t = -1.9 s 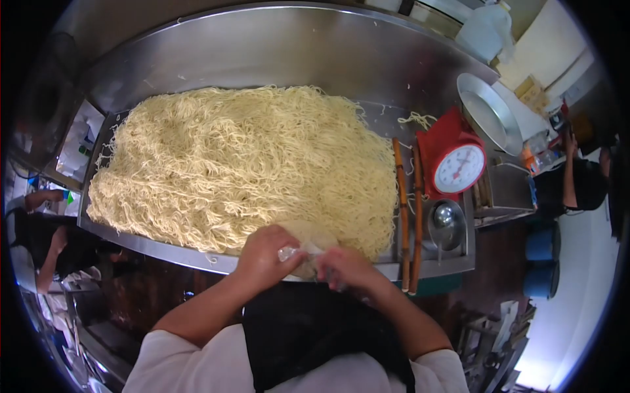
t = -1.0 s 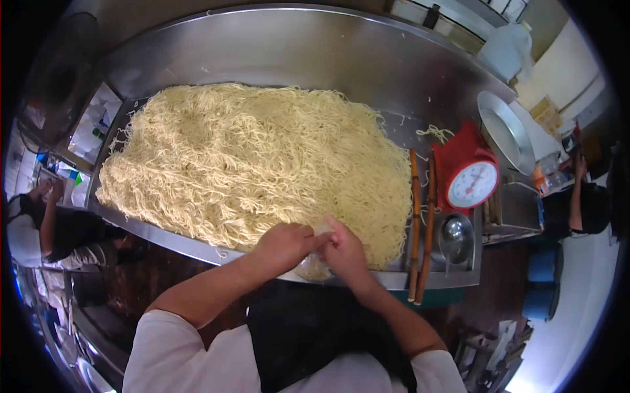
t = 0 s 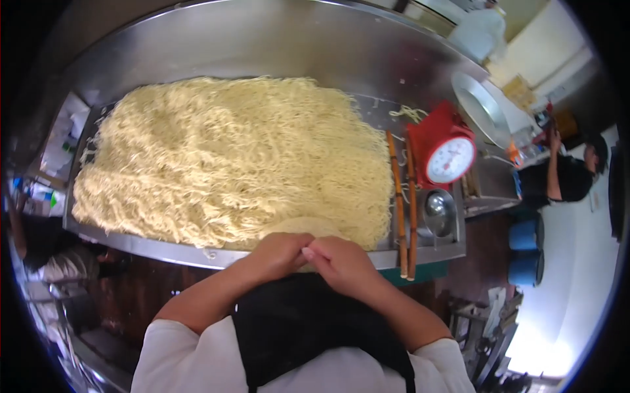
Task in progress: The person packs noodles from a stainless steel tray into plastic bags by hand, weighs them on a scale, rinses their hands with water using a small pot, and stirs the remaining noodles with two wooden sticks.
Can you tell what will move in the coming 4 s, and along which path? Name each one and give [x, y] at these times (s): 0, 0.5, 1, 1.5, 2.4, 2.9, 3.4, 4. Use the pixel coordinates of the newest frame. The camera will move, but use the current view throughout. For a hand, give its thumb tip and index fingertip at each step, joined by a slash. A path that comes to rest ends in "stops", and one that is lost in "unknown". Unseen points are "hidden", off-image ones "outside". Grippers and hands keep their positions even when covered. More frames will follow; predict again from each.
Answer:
clear plastic bag of noodles: [300, 234] [313, 286] [234, 350] outside hidden hidden hidden hidden
left hand: [312, 256]/[312, 247] [293, 288]/[287, 308] [200, 370]/[211, 380] outside outside [176, 370]/[164, 369] [140, 242]/[123, 228] [123, 208]/[116, 194]
right hand: [310, 255]/[314, 258] [350, 255]/[342, 245] [356, 263]/[346, 255] [288, 289]/[280, 285] [326, 247]/[319, 245] [349, 239]/[340, 238] [344, 225]/[339, 225] [246, 261]/[250, 254]

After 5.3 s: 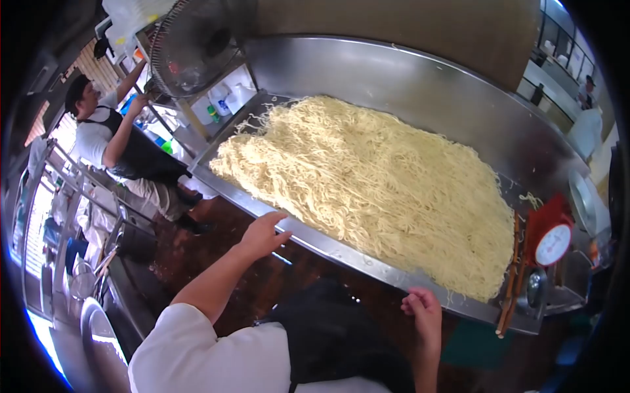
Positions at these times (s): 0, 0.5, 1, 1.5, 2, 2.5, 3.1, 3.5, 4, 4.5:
left hand: [290, 234]/[284, 216] [294, 228]/[290, 209] [300, 230]/[296, 212] [310, 235]/[309, 219] [327, 237]/[328, 221] [327, 236]/[326, 221] [325, 237]/[324, 223] [325, 240]/[324, 226] [331, 243]/[331, 227] [338, 241]/[338, 225]
right hand: [411, 298]/[409, 292] [418, 298]/[416, 294] [417, 300]/[416, 296] [418, 299]/[415, 294] [423, 307]/[422, 302] [419, 305]/[417, 300] [415, 304]/[414, 299] [415, 305]/[414, 301] [419, 309]/[418, 305] [419, 308]/[419, 304]

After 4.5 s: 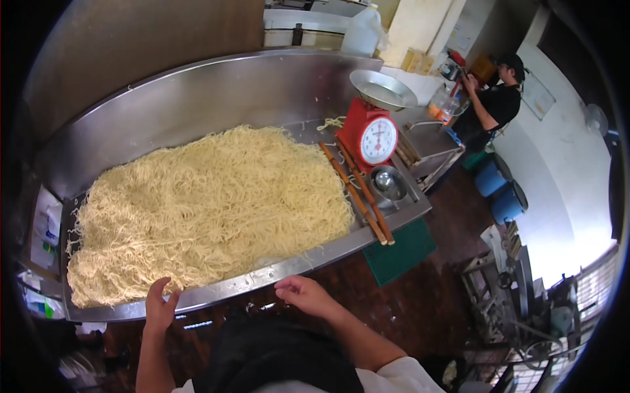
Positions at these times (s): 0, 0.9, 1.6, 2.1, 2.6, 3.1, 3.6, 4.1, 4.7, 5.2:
left hand: [176, 294]/[167, 282] [224, 314]/[232, 302] [222, 390]/[236, 386] outside/[240, 391] outside unknown
right hand: [277, 294]/[277, 290] [275, 368]/[277, 364] outside unknown

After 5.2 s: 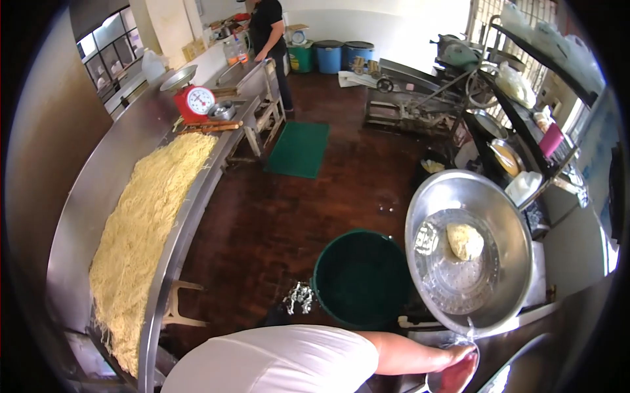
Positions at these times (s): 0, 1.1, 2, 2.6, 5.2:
small steel pot with long handle: [453, 369] [451, 369] [480, 379] [357, 262] hidden
left hand: [474, 345]/[475, 354] [452, 352]/[445, 354] [285, 284]/[282, 286] [248, 281]/[244, 283] unknown
right hand: [473, 356]/[466, 359] outside outside [343, 307]/[347, 304] unknown

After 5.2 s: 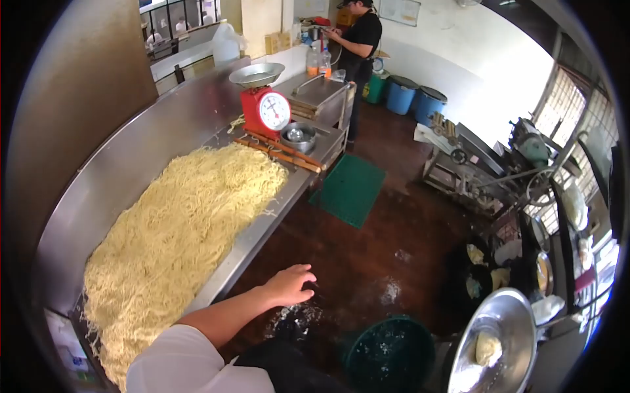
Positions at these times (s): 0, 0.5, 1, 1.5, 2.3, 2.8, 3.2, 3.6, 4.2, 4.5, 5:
light brown wooden stick: [279, 156] [279, 156] [279, 156] [279, 156] [279, 156] [279, 156] [279, 156] [279, 156] [279, 156] [268, 153] [238, 160]
dark brown wooden stick: [285, 148] [285, 148] [285, 148] [285, 148] [285, 148] [285, 148] [285, 148] [285, 148] [285, 148] [275, 145] [245, 156]

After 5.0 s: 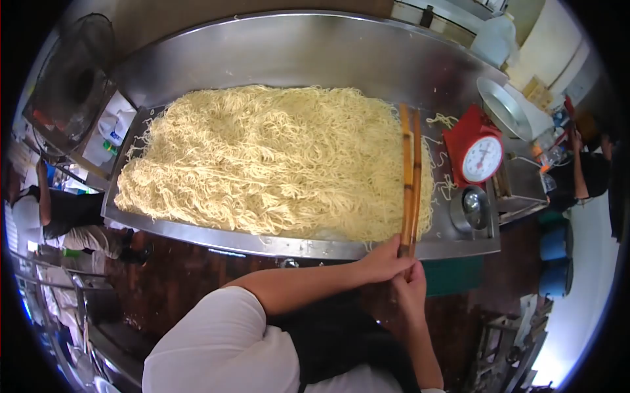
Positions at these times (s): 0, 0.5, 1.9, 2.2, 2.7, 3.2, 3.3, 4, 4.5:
light brown wooden stick: [407, 179] [259, 148] [285, 190] [195, 210] [178, 144] [132, 166] [144, 148] [189, 140] [169, 204]
dark brown wooden stick: [416, 183] [457, 229] [444, 172] [370, 148] [209, 97] [260, 125] [210, 121] [276, 115] [363, 206]
left hand: [406, 255]/[406, 242] [208, 177]/[211, 175] [242, 201]/[239, 203] [147, 240]/[146, 237] [156, 154]/[158, 158] [109, 177]/[110, 179] [125, 157]/[126, 161] [164, 152]/[162, 155] [134, 214]/[135, 215]
right hand: [396, 267]/[404, 257] [507, 294]/[507, 273] [535, 258]/[536, 230] [482, 200]/[473, 166] [198, 96]/[202, 97] [235, 104]/[233, 105] [196, 118]/[197, 118] [265, 119]/[268, 113] [410, 239]/[409, 223]

